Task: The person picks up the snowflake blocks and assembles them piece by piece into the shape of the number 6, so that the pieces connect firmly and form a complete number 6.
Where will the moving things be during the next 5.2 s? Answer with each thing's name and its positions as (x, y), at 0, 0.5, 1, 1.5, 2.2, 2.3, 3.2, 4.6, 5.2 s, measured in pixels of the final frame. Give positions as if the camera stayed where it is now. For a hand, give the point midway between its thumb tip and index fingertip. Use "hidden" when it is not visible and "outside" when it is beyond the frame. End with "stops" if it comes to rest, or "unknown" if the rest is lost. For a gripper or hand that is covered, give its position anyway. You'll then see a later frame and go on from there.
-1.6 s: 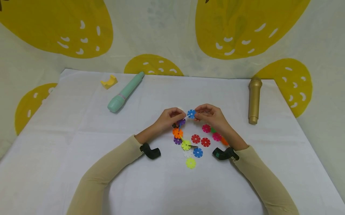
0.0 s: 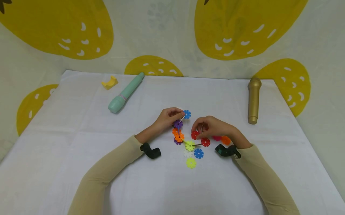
multicolored snowflake block chain: (180, 135) (180, 136) (180, 137) (180, 138) (181, 138) (181, 138) (184, 138) stops
red snowflake block: (195, 135) (194, 122) (195, 116) (195, 117) (194, 116) (194, 116) (190, 113) (192, 115) (191, 118)
pink snowflake block: (206, 128) (206, 128) (206, 128) (206, 128) (206, 128) (206, 128) (206, 127) (199, 114) (195, 116)
right hand: (198, 135) (200, 123) (200, 117) (198, 119) (199, 119) (201, 119) (209, 128) (203, 112) (199, 114)

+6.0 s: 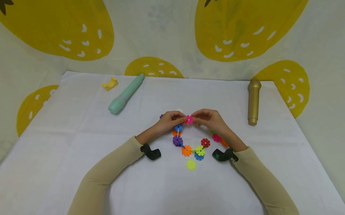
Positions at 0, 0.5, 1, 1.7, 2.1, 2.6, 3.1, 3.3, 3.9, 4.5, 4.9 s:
white snowflake block: (208, 122) (208, 122) (210, 122) (205, 114) (197, 116) (194, 117) (195, 117) (194, 118) (191, 113) (193, 116) (194, 116)
white snowflake block: hidden hidden hidden hidden hidden hidden hidden hidden (210, 120) (209, 120) (204, 115)
right hand: (197, 118) (205, 117) (212, 121) (207, 117) (202, 118) (200, 120) (198, 119) (200, 119) (213, 120) (212, 119) (209, 113)

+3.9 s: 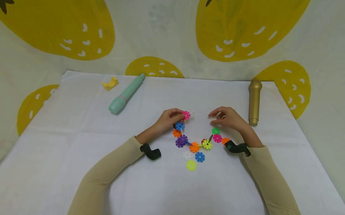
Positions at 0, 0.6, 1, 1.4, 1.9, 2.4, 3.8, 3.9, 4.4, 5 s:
pink snowflake block: (186, 115) (187, 117) (188, 117) (188, 117) (187, 118) (186, 120) (183, 119) (183, 119) (180, 121) (180, 122)
white snowflake block: (192, 113) (194, 116) (195, 116) (195, 116) (193, 117) (191, 119) (188, 116) (188, 115) (185, 117) (185, 118)
white snowflake block: (211, 120) (210, 120) (204, 116) (202, 115) (198, 116) (196, 117) (193, 113) (192, 112) (191, 114) (191, 115)
pink snowflake block: (217, 138) (217, 138) (217, 138) (217, 138) (217, 138) (217, 138) (217, 138) (216, 137) (213, 133) (209, 128)
right hand: (214, 120) (212, 119) (209, 114) (207, 112) (204, 114) (202, 114) (219, 131) (219, 131) (216, 132) (214, 128)

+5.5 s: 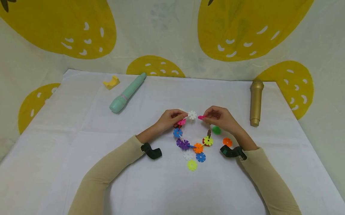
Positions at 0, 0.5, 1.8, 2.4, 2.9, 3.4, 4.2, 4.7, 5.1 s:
pink snowflake block: (202, 117) (200, 118) (198, 116) (194, 113) (194, 112) (195, 114) (194, 116) stops
green snowflake block: (217, 130) (217, 130) (217, 130) (217, 130) (216, 130) (217, 127) (206, 117) (201, 117) (200, 119)
right hand: (208, 119) (205, 119) (203, 118) (210, 122) (218, 130) (218, 129) (210, 115) (205, 115) (204, 116)

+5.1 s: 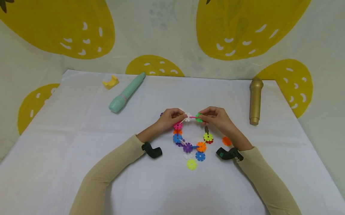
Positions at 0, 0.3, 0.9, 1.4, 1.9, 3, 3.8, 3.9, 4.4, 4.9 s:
pink snowflake block: (178, 126) (178, 126) (177, 124) (174, 124) (174, 125) (173, 128) (172, 133) (171, 132) (171, 133) (173, 136)
white snowflake block: (182, 121) (182, 122) (180, 119) hidden hidden hidden (174, 127) (175, 127) (174, 128) (175, 130)
white snowflake block: (188, 117) (187, 118) (184, 114) (180, 113) (181, 116) (180, 119) (178, 122) stops
pink snowflake block: (193, 117) (193, 118) (189, 112) (186, 111) (187, 113) (185, 115) (184, 118) stops
green snowflake block: (199, 118) (199, 118) (196, 111) (192, 110) (192, 112) (191, 114) (190, 116) stops
red snowflake block: (210, 142) (210, 142) (210, 142) (210, 142) (209, 138) (200, 118) (196, 118) stops
left hand: (189, 117) (190, 116) (187, 112) (185, 110) (187, 112) (189, 112) (189, 116) stops
right hand: (203, 115) (203, 115) (210, 121) (214, 135) (214, 137) (207, 119) (201, 120) (201, 120) stops

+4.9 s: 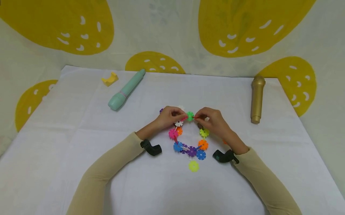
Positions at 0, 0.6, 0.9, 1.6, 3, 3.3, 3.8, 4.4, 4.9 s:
pink snowflake block: (184, 119) (182, 115) (180, 113) (180, 114) (180, 116) (181, 116) (180, 116) (179, 120) (177, 119)
green snowflake block: (190, 116) (188, 112) (186, 109) (186, 109) (186, 112) (187, 112) (187, 113) (185, 117) (182, 114)
red snowflake block: (196, 118) (195, 112) (193, 110) (193, 110) (193, 112) (193, 113) (193, 113) (191, 116) (188, 112)
orange snowflake block: (225, 142) (225, 142) (225, 142) (228, 140) (211, 114) (205, 114) (200, 115) (197, 116) (194, 111)
left hand: (189, 117) (188, 112) (186, 110) (186, 109) (187, 111) (187, 111) (187, 112) (189, 113) (187, 110)
right hand: (199, 120) (207, 118) (214, 124) (227, 137) (215, 113) (209, 111) (205, 113) (202, 114) (206, 126)

